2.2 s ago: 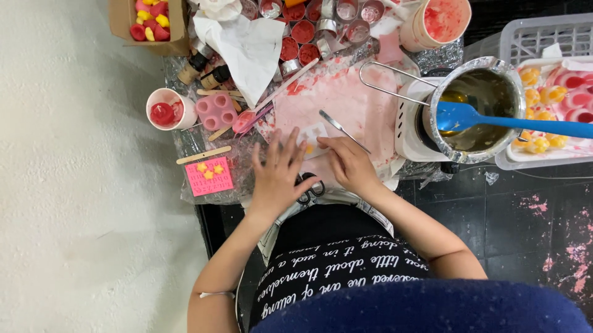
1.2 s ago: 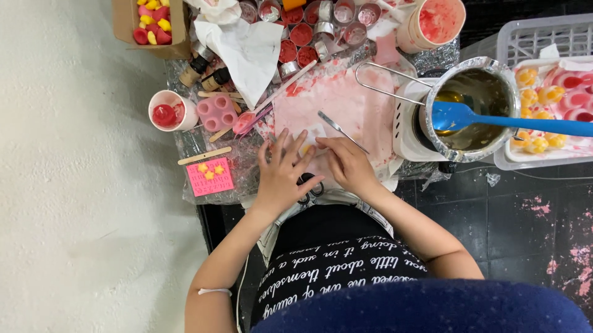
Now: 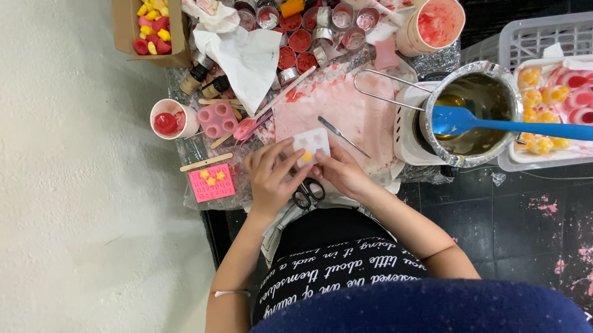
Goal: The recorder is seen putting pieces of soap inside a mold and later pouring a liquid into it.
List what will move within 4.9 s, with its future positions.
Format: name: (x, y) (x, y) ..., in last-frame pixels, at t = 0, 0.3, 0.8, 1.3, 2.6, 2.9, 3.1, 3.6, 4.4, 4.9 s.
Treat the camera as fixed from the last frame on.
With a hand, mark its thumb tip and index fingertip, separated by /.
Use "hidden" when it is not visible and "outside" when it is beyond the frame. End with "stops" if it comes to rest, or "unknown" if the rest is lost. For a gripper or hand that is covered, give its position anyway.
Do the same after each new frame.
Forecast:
small yellow soap star: (307, 156) (305, 153) (308, 158) (311, 164) (317, 170) (315, 167) (317, 169) (306, 165) (318, 170) (303, 170)
left hand: (309, 166)/(299, 150) (307, 163)/(300, 145) (306, 163)/(302, 154) (316, 171)/(304, 159) (309, 174)/(309, 167) (307, 172)/(309, 161) (311, 175)/(311, 162) (307, 171)/(302, 160) (312, 174)/(310, 166) (301, 176)/(296, 163)
right hand: (319, 152)/(310, 133) (317, 153)/(310, 133) (317, 153)/(309, 145) (322, 169)/(320, 158) (326, 168)/(320, 165) (327, 163)/(318, 161) (329, 164)/(321, 163) (326, 167)/(320, 165) (327, 169)/(323, 165) (313, 170)/(306, 161)

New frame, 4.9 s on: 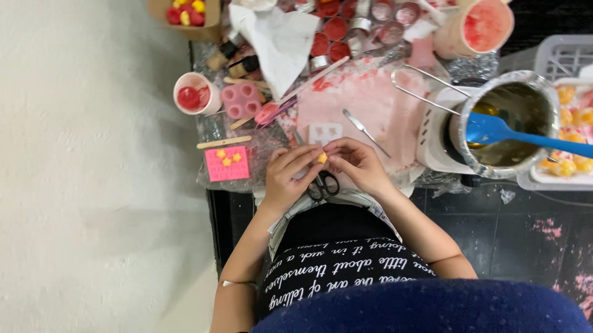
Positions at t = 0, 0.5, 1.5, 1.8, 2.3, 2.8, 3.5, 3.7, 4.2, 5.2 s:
small yellow soap star: (322, 158) (220, 158) (228, 161) (221, 161) (225, 161) (230, 165) (214, 173) stops
blue silicone spatula: (528, 138) (528, 138) (528, 138) (528, 138) (528, 138) (528, 138) (528, 138) (528, 138) (561, 162) (552, 161)
steel melting pot with wire handle: (508, 124) (508, 124) (508, 124) (508, 124) (508, 124) (508, 124) (508, 124) (508, 124) (508, 124) (476, 131)
left hand: (321, 164)/(318, 150) (224, 164)/(213, 157) (240, 159)/(232, 151) (242, 159)/(220, 141) (241, 163)/(224, 148) (238, 164)/(230, 151) (278, 138)/(276, 130) (348, 153)/(350, 135) (408, 131)/(423, 95) (391, 161)/(373, 145)
right hand: (333, 159)/(326, 150) (300, 161)/(295, 154) (308, 157)/(305, 151) (318, 149)/(313, 143) (329, 142)/(328, 137) (316, 150)/(314, 145) (386, 144)/(381, 140) outside outside (575, 178)/(567, 174)

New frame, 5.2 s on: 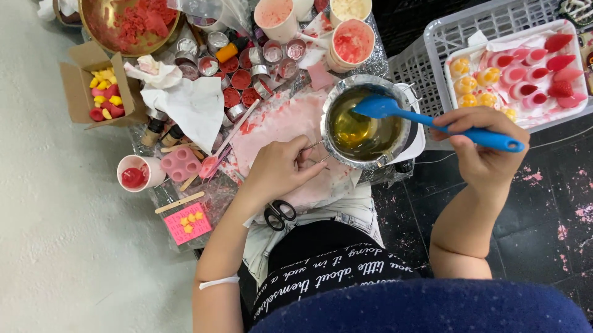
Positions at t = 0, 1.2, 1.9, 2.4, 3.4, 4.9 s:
blue silicone spatula: (435, 123) (427, 141) (442, 156) (431, 150) (445, 113) (352, 135)
steel melting pot with wire handle: (365, 121) (368, 125) (373, 121) (374, 116) (361, 118) (299, 126)
left hand: (323, 168)/(304, 159) (327, 172)/(309, 167) (333, 169)/(311, 169) (333, 164)/(312, 166) (321, 166)/(299, 168) (289, 172)/(272, 180)
right hand: (452, 131)/(455, 127) (435, 145)/(435, 141) (463, 171)/(451, 163) (441, 148)/(432, 150) (479, 122)/(476, 106) (349, 144)/(355, 141)

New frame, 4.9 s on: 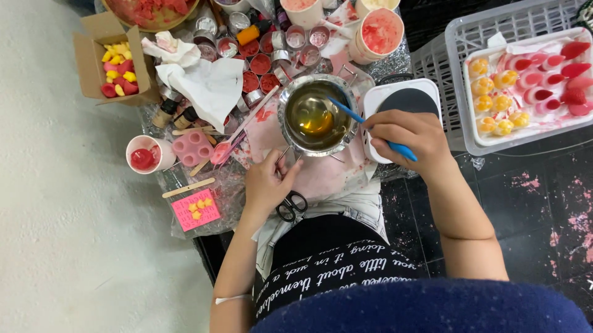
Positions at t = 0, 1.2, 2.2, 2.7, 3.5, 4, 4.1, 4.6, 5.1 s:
blue silicone spatula: (372, 128) (367, 123) (359, 139) (375, 134) (361, 132) (358, 125) (357, 124) (342, 112) (339, 111)
left hand: (300, 162)/(282, 169) (306, 163)/(288, 171) (308, 164)/(292, 171) (309, 165)/(293, 173) (310, 166)/(296, 173) (311, 166)/(296, 172) (310, 165)/(296, 171) (305, 162)/(290, 168) (298, 160)/(280, 167)
right hand: (368, 137)/(375, 134) (360, 141)/(371, 129) (362, 134)/(364, 135) (378, 139)/(393, 130) (358, 133)/(374, 124) (355, 129)/(368, 121) (354, 129)/(367, 121) (335, 125)/(342, 113) (334, 122)/(339, 109)

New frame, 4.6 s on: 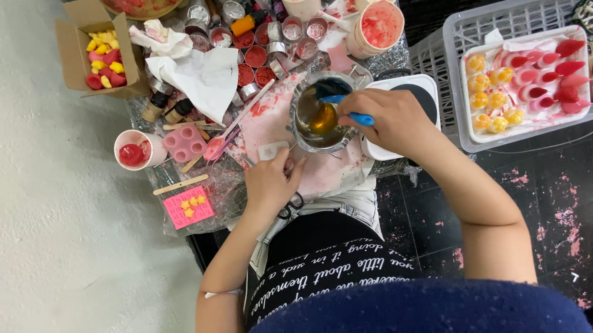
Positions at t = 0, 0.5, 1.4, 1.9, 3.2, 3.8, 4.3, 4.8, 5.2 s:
blue silicone spatula: (346, 109) (343, 108) (358, 101) (359, 129) (327, 133) (355, 140) (350, 129) (352, 124) (371, 118)
steel melting pot with wire handle: (324, 111) (322, 115) (320, 113) (316, 115) stops
left hand: (305, 160)/(290, 166) (297, 158)/(279, 165) (290, 156)/(272, 162) (292, 160)/(272, 168) (295, 164)/(277, 171) (294, 163)/(276, 170) (295, 164)/(276, 172) (297, 165)/(278, 177) (298, 165)/(280, 176)
right hand: (339, 122)/(346, 111) (337, 119)/(343, 106) (357, 85)/(368, 84) (355, 125)/(364, 120) (331, 126)/(329, 136) (361, 142)/(361, 152) (355, 120)/(358, 139) (357, 115)/(357, 134) (369, 118)/(368, 110)

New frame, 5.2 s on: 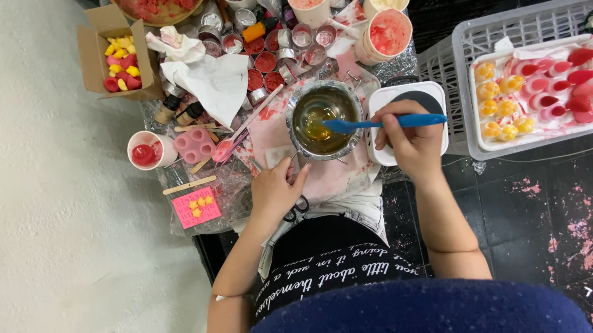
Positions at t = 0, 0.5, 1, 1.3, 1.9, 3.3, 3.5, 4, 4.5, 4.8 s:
blue silicone spatula: (383, 123) (368, 124) (368, 119) (354, 118) (347, 101) (374, 126) (371, 126) (371, 130) (374, 129) (369, 117)
right hand: (381, 123)/(380, 115) (362, 129)/(376, 125) (365, 121)/(379, 116) (355, 124)/(365, 120) (345, 99)/(353, 89) (375, 137)/(377, 132) (375, 133)/(377, 129) (373, 139)/(381, 132) (380, 149)/(389, 136) (376, 129)/(366, 117)

